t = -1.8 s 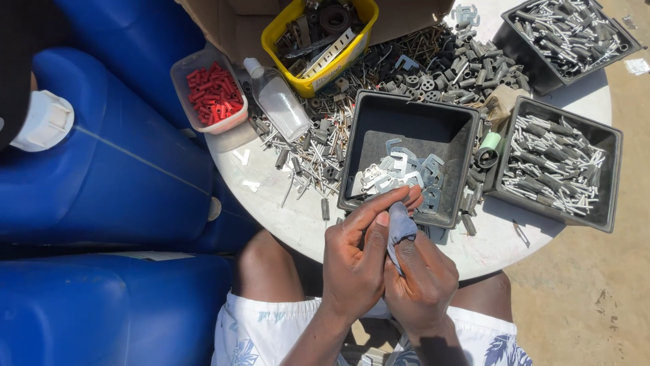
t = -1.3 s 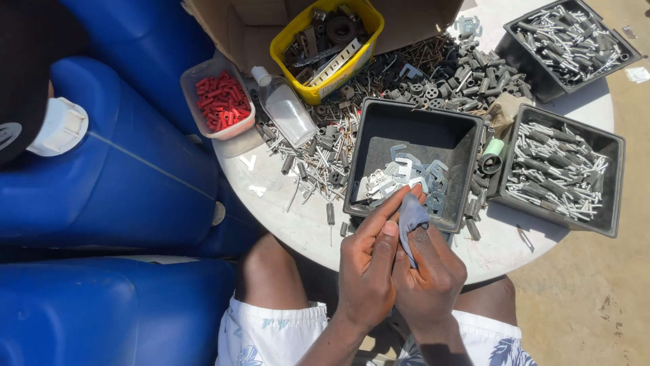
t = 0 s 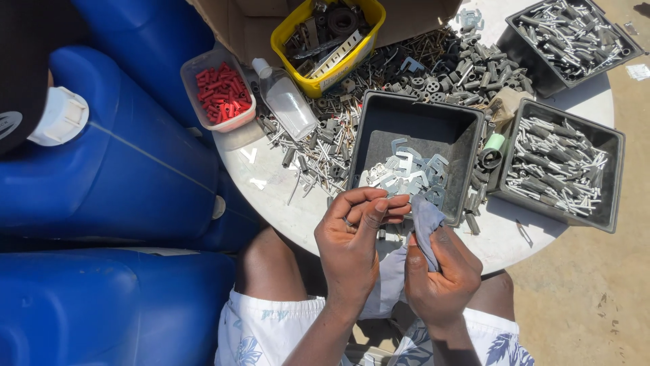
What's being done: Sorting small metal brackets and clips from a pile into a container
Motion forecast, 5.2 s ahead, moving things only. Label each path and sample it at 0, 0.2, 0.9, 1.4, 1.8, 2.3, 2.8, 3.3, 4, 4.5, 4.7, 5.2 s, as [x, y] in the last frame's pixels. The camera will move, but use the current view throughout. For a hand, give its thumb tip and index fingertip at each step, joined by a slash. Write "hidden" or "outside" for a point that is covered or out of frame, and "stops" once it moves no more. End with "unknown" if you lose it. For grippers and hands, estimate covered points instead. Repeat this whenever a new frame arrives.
blue-grey cloth rag: [426, 222] [428, 221] [401, 217] [406, 222] [388, 223] [442, 220] [455, 219] [460, 215] [462, 217] [459, 215] [464, 214] [409, 219]
small flat metal strip: [391, 198] [392, 199] [402, 195] [410, 192] [394, 196] [362, 196] hidden hidden hidden hidden hidden hidden
small flat metal strip: [261, 185] [261, 185] [261, 185] [261, 185] [261, 185] [261, 185] [261, 185] hidden hidden hidden [228, 181] hidden
left hand: [383, 200]/[382, 195] [384, 200]/[384, 197] [391, 206]/[406, 196] [391, 211]/[411, 187] [379, 208]/[397, 187] [351, 191]/[341, 188] [396, 170]/[394, 160] [258, 181]/[241, 182] [267, 181]/[257, 185] [267, 174]/[271, 180] [245, 157]/[247, 170] [395, 210]/[406, 194]
right hand: [416, 238]/[409, 233] [420, 235]/[415, 244] [392, 236]/[393, 231] [398, 244]/[392, 230] [383, 244]/[382, 246] [439, 238]/[433, 229] [449, 234]/[446, 223] [454, 227]/[474, 219] [454, 232]/[457, 219] [451, 230]/[449, 224] [455, 229]/[457, 223] [402, 240]/[402, 217]

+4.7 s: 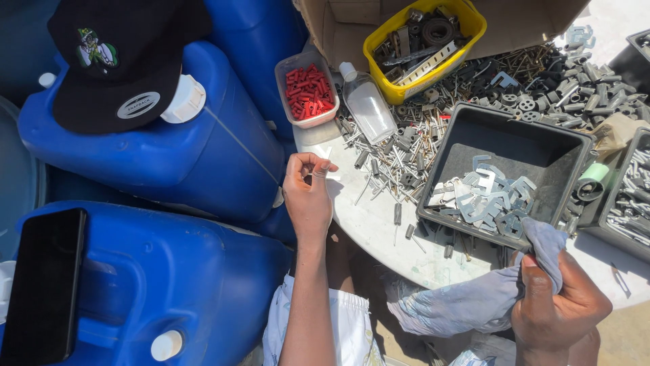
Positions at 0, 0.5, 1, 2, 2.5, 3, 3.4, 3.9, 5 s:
blue-grey cloth rag: [544, 245] [488, 239] [495, 231] [455, 252] [488, 250] [471, 243] [492, 235] [480, 222] [526, 257]
small flat metal strip: [309, 175] hidden hidden [465, 218] [472, 227] hidden hidden hidden hidden
left hand: [324, 155]/[324, 167] [477, 227]/[490, 213] [483, 236]/[500, 208] [457, 221]/[460, 206] [464, 217]/[465, 219] [461, 230]/[484, 206] [480, 240]/[493, 207] [463, 229]/[481, 200] [444, 194]/[446, 180]
right hand: [532, 259]/[533, 253] [477, 259]/[480, 235] [490, 247]/[485, 226] [453, 269]/[451, 264] [474, 266]/[483, 239] [456, 262]/[454, 255] [472, 250]/[483, 224] [471, 245]/[471, 218] [523, 279]/[510, 285]

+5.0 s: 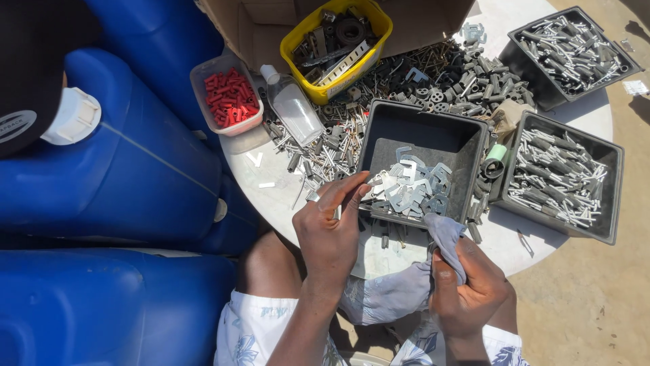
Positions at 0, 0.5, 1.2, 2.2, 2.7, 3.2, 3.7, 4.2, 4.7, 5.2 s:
blue-grey cloth rag: [445, 236] [458, 232] [452, 232] [406, 224] [412, 213] [393, 231] [419, 237] [406, 237] [415, 227] [400, 223]
small flat metal strip: [266, 185] [267, 185] [268, 186] [408, 194] [401, 199] [395, 203] [384, 205] hidden hidden hidden
left hand: [367, 187]/[367, 174] [260, 168]/[263, 165] [258, 187]/[261, 187] [391, 217]/[411, 190] [392, 223]/[406, 190] [378, 217]/[395, 193] [384, 210]/[382, 207] [394, 216]/[395, 211] [410, 240]/[416, 193] [383, 230]/[401, 189]
right hand: [444, 256]/[436, 264] [453, 257]/[446, 253] [448, 251]/[442, 261] [406, 245]/[398, 250] [407, 233]/[401, 227] [391, 257]/[391, 253] [409, 255]/[403, 242] [397, 257]/[391, 239] [403, 255]/[401, 243] [393, 250]/[388, 257]

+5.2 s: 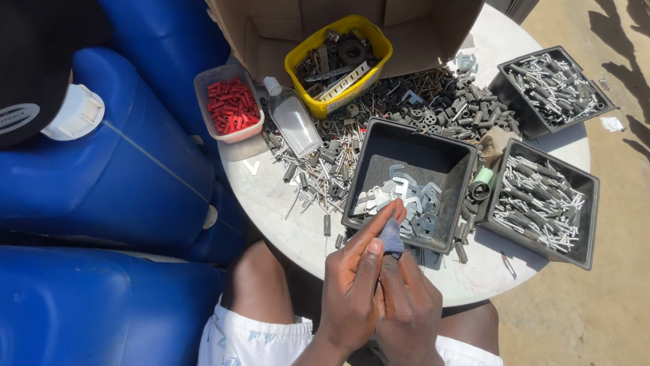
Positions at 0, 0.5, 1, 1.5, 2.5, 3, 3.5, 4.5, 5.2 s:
blue-grey cloth rag: [391, 237] [393, 236] [392, 257] [433, 253] [436, 246] [431, 246] [401, 242] [383, 248] [401, 269]
small flat metal strip: [256, 167] [256, 167] [256, 167] [256, 167] [264, 174] [268, 177] [403, 220] [391, 221] [372, 220]
left hand: [376, 241]/[394, 204] [379, 239]/[398, 209] [361, 212]/[365, 208] [362, 202]/[362, 197] [263, 166]/[254, 165] [282, 163]/[284, 169] [389, 232]/[408, 208] [372, 237]/[394, 210] [362, 217]/[369, 217]
right hand: [383, 262]/[378, 269] [390, 261]/[383, 259] [394, 282]/[396, 269] [429, 273]/[438, 253] [432, 266]/[436, 263] [422, 269]/[441, 252] [395, 258]/[391, 271] [380, 275]/[376, 277] [395, 296]/[406, 276]

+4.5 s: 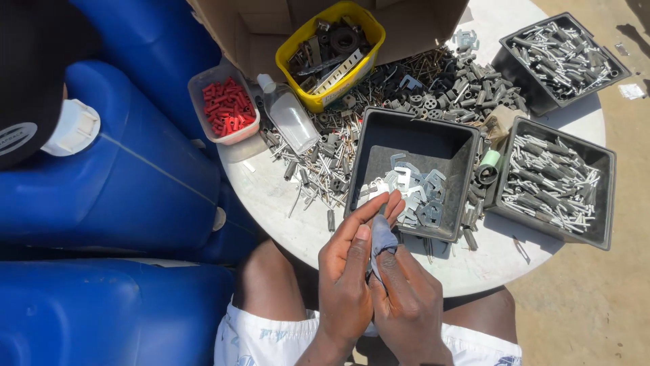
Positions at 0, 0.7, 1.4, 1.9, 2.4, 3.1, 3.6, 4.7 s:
blue-grey cloth rag: [383, 237] [402, 256] [407, 228] [390, 245] [391, 232] [384, 233] [384, 235] [432, 241]
small flat metal strip: [382, 209] [365, 209] hidden hidden hidden hidden [369, 215] [366, 188]
left hand: [367, 227]/[389, 198] [356, 207]/[365, 206] [391, 229]/[407, 199] [378, 219]/[388, 212] [372, 226]/[382, 207] [366, 221]/[377, 202] [366, 222]/[374, 205] [354, 197]/[351, 192]
right hand: [382, 264]/[378, 266] [398, 284]/[408, 263] [393, 253]/[394, 251] [390, 270]/[399, 279] [384, 248]/[381, 241] [389, 253]/[388, 266] [385, 259]/[382, 261] [431, 267]/[444, 247]

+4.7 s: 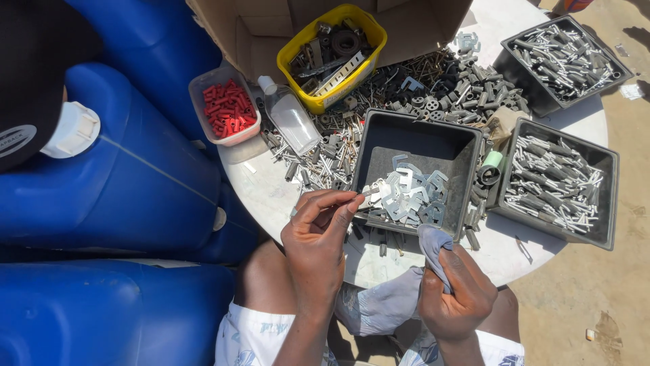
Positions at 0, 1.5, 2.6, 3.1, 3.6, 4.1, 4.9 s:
blue-grey cloth rag: [435, 246] [425, 244] [422, 243] [425, 243] [402, 232] [394, 229] [394, 230]
small flat metal strip: [249, 167] hidden hidden [344, 187] hidden hidden hidden
left hand: [357, 200]/[354, 196] [255, 167]/[245, 172] [245, 172]/[243, 175] [335, 189]/[340, 184] [389, 226]/[405, 205] [376, 231]/[388, 198] [374, 230]/[393, 205]
right hand: [433, 272]/[447, 252] [425, 266]/[436, 247] [421, 265]/[431, 247] [416, 267]/[421, 256] [403, 250]/[395, 250] [385, 249]/[384, 250] [397, 250]/[387, 255]

